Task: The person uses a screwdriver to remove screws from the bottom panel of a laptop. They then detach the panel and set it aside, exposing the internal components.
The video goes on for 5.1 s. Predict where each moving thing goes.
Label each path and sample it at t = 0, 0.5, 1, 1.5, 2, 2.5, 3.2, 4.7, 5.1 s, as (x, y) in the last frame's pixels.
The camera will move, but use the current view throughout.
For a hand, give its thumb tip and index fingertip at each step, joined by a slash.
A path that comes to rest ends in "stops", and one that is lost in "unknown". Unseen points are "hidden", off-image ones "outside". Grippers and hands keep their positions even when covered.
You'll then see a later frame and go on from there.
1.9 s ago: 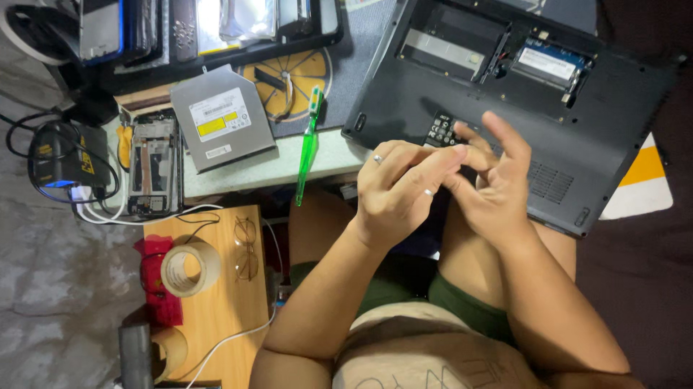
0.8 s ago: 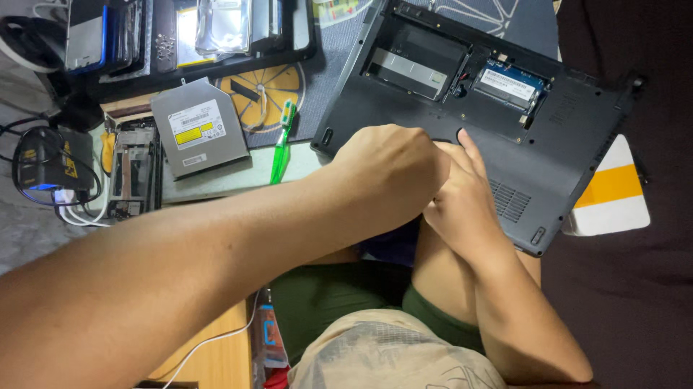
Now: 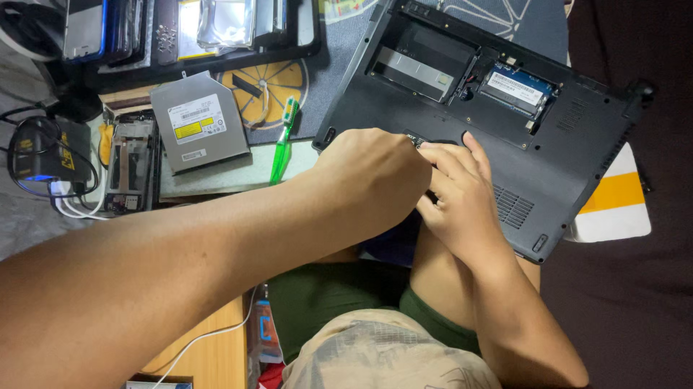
black laptop: (479, 123) (479, 123) (479, 123) (467, 122) (463, 120) (459, 116) (459, 116) (526, 153) (523, 137)
silver optical disc drive: (199, 123) (199, 123) (199, 123) (206, 116) (197, 116) (296, 103) (316, 51) (253, 144) (277, 142)
silver precision screwdriver: hidden hidden hidden (190, 154) (143, 159) (288, 225) (226, 137) (110, 284) (137, 313)
left hand: (398, 191)/(392, 191) (405, 189)/(398, 189) (306, 147)/(313, 135) (205, 145)/(184, 166) (179, 140)/(161, 167) (276, 170)/(266, 183) (269, 93)/(262, 109) (172, 202)/(171, 236) (204, 221)/(188, 252)
right hand: (413, 189)/(412, 172) (422, 192)/(413, 170) (406, 187)/(413, 180) (336, 81)/(348, 59) (333, 82)/(348, 80) (328, 80)/(316, 34) (358, 37)/outside (586, 76)/(586, 59) (597, 71)/(587, 54)

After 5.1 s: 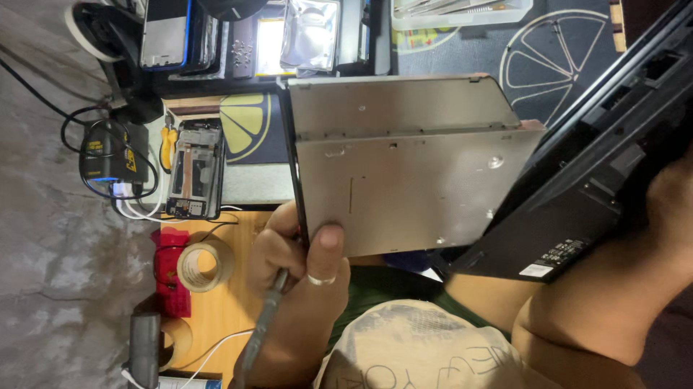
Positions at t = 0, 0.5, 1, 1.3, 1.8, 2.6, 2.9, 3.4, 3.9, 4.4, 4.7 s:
black laptop: (596, 178) (583, 179) (580, 173) (557, 170) (525, 183) (522, 186) (496, 176) (502, 185) (498, 166) (491, 162) (480, 158)
silver optical disc drive: (403, 164) (413, 160) (430, 175) (437, 184) hidden hidden hidden hidden hidden hidden hidden
silver precision screwdriver: (263, 319) (257, 313) (311, 311) (352, 286) (366, 179) (349, 196) (384, 205) (371, 188) (354, 218) (303, 192) (353, 171)
green toothbrush: (359, 173) (359, 173) (359, 173) (359, 173) (359, 173) (359, 173) (359, 173) (359, 173) (359, 173) (294, 153) (365, 87)
left hand: (333, 233)/(301, 261) (348, 213)/(303, 254) (371, 213)/(322, 251) (385, 207)/(345, 229) (352, 121)/(370, 108) (378, 156)/(385, 167) (402, 176)/(378, 193) (397, 176)/(371, 191) (366, 183)/(348, 201) (299, 163)/(292, 174) (343, 123)/(344, 111)
right hand: (680, 129)/(669, 113) outside/(664, 109) (670, 107)/(665, 90) (612, 106)/(631, 84) (529, 114)/(548, 95) (446, 108)/(451, 97) (442, 98)/(443, 89) (602, 196)/(627, 183) (599, 147)/(631, 129) (594, 145)/(632, 127) (579, 141)/(622, 126)

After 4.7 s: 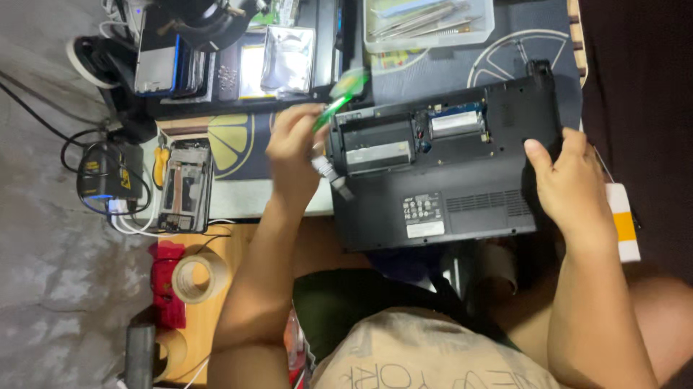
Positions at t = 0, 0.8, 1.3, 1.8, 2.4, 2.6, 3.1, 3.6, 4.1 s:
black laptop: (446, 164) (435, 154) (430, 158) stops
silver precision screwdriver: (330, 175) (387, 198) (410, 198) (405, 190) (405, 192) (404, 192) (408, 188) (415, 183) (412, 164)
green toothbrush: (338, 103) (419, 7) (419, 7) (419, 7) (419, 7) hidden hidden hidden hidden
left hand: (321, 133)/(320, 122) (406, 155)/(378, 168) (408, 161)/(387, 172) (409, 160)/(386, 170) (408, 164)/(387, 175) (410, 165)/(388, 175) (409, 161)/(387, 173) (416, 160)/(390, 169) (439, 164)/(406, 144)
right hand: (531, 148)/(569, 134) (514, 145)/(555, 126) (521, 36)/(523, 31) (507, 43)/(512, 40) (524, 37)/(524, 37) (520, 36)/(522, 37) (501, 36)/(517, 37) (537, 118)/(548, 114) (478, 216)/(483, 212)

